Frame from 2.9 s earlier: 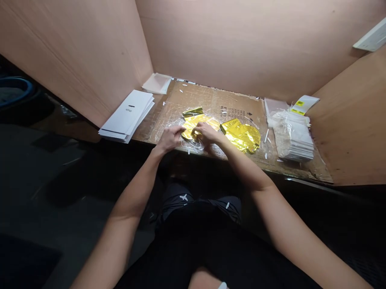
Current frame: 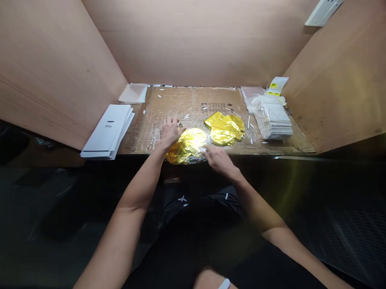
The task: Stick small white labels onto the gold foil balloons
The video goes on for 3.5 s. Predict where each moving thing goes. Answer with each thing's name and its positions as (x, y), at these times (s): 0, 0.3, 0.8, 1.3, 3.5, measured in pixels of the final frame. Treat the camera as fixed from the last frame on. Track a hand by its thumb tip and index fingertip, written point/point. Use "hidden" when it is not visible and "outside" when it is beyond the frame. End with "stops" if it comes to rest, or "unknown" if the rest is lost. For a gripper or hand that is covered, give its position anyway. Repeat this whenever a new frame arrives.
stack of wide gold foil balloons: (188, 145) (188, 143) (186, 143) (186, 143) (166, 131)
clear plastic wrapper: (200, 155) (200, 159) (199, 157) (160, 98) hidden
left hand: (185, 129)/(180, 125) (179, 131)/(176, 128) (175, 121)/(169, 124) (153, 74)/(152, 80) (150, 119)/(150, 121)
right hand: (203, 155)/(201, 150) (209, 163)/(209, 168) (210, 161)/(212, 163) (199, 161)/(198, 168) (167, 118)/(165, 116)

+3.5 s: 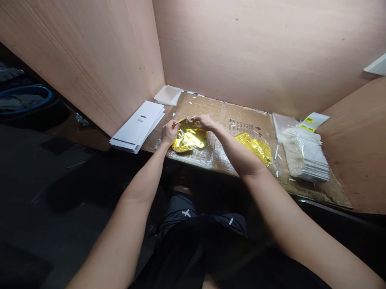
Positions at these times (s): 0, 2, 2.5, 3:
stack of wide gold foil balloons: (189, 137) (206, 130) stops
left hand: (180, 123)/(178, 124) (157, 161)/(156, 158) (187, 195)/(183, 190) (158, 193)/(162, 184)
right hand: (195, 126)/(194, 123) (210, 217)/(204, 206) (229, 219)/(226, 209) (255, 212)/(254, 204)

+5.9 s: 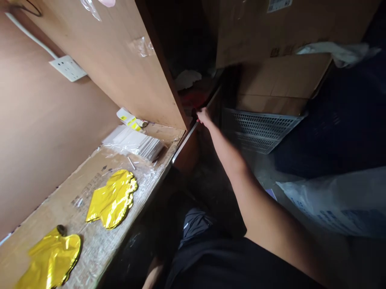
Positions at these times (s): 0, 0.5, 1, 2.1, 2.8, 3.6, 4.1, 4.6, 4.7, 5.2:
stack of rounded gold foil balloons: (113, 198) (113, 198) (113, 198) (107, 205) (66, 229) (66, 229) (57, 231) (49, 233) stops
sheet of small white labels: hidden hidden (187, 93) (68, 254) (58, 251) (57, 251) (46, 239) (68, 240) (68, 242) (74, 241)
left hand: (175, 260)/(178, 258) (170, 252)/(174, 248) unknown
right hand: (195, 111)/(195, 115) (185, 96)/(185, 97) (196, 108)/(192, 103) (122, 200)/(127, 194) (43, 247)/(52, 230) (43, 242)/(50, 237) unknown

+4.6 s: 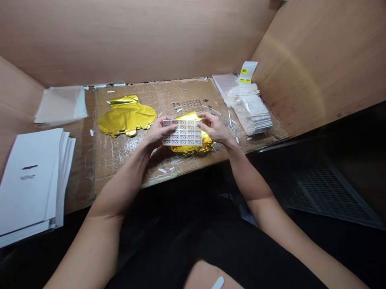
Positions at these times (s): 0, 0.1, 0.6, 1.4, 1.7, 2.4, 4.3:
sheet of small white labels: (183, 133) (184, 135) (184, 138) (185, 140) (187, 142) (187, 143) (164, 174)
gold foil balloon: hidden hidden hidden hidden hidden (196, 122) (192, 133)
left hand: (179, 127)/(174, 124) (180, 127)/(175, 125) (178, 122)/(174, 128) (180, 123)/(174, 130) (182, 126)/(177, 132) (182, 127)/(178, 131) (180, 156)/(175, 156)
right hand: (199, 123)/(198, 119) (195, 127)/(195, 124) (198, 131)/(194, 131) (196, 133)/(197, 130) (196, 134)/(197, 134) (195, 137)/(192, 138) (202, 125)/(210, 128)

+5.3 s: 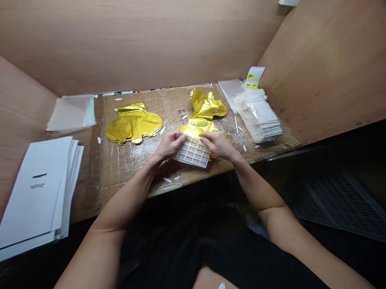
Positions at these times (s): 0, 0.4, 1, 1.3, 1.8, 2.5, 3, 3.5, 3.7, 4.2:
sheet of small white labels: (194, 152) (193, 153) (178, 173) (177, 169) (180, 168) (189, 155) (187, 154) (181, 168) (180, 168) (178, 173)
gold foil balloon: (198, 131) (198, 131) (198, 131) (196, 136) (196, 134) (193, 103) (191, 107) stops
gold foil balloon: hidden hidden hidden hidden hidden (205, 139) (205, 139) (205, 139) (205, 139) (204, 123)
left hand: (189, 136)/(185, 142) (189, 136)/(185, 143) (188, 156)/(188, 157) (184, 154)/(188, 153) (185, 152)/(190, 149) (187, 139)/(181, 144) (187, 134)/(181, 144) (188, 150)/(178, 155) (186, 149)/(181, 153) (187, 153)/(179, 156)
right hand: (200, 138)/(198, 140) (198, 143)/(197, 146) (200, 143)/(204, 145) (199, 145)/(203, 147) (202, 132)/(207, 129) (203, 111)/(204, 120) (190, 142)/(191, 145) (200, 146)/(205, 149) (200, 146)/(204, 146) (211, 109)/(215, 115)

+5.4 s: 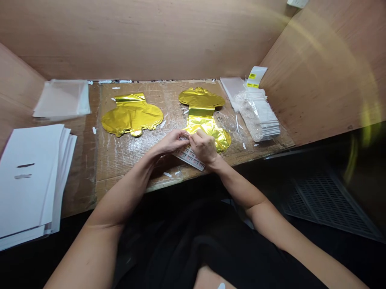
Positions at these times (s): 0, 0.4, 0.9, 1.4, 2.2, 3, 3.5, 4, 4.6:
sheet of small white labels: (191, 157) (190, 158) (192, 159) (179, 167) (186, 156) (189, 145) (188, 147) (179, 166) (179, 168)
gold foil balloon: (210, 133) (210, 133) (210, 133) (201, 135) (203, 99) stops
gold foil balloon: hidden hidden hidden hidden (211, 134) (211, 134) (211, 134) (211, 134) (203, 137)
left hand: (192, 142)/(192, 143) (188, 141)/(188, 144) (189, 141)/(186, 145) (187, 152)/(185, 154) (187, 141)/(185, 144) (188, 131)/(186, 137) (186, 131)/(184, 135) (187, 152)/(192, 146) (186, 153)/(185, 154)
right hand: (188, 136)/(190, 141) (188, 137)/(190, 141) (193, 137)/(195, 142) (202, 144)/(210, 144) (226, 83)/(221, 95) (207, 142)/(205, 144) (207, 144)/(204, 145) (203, 144)/(205, 145) (203, 136)/(210, 137)

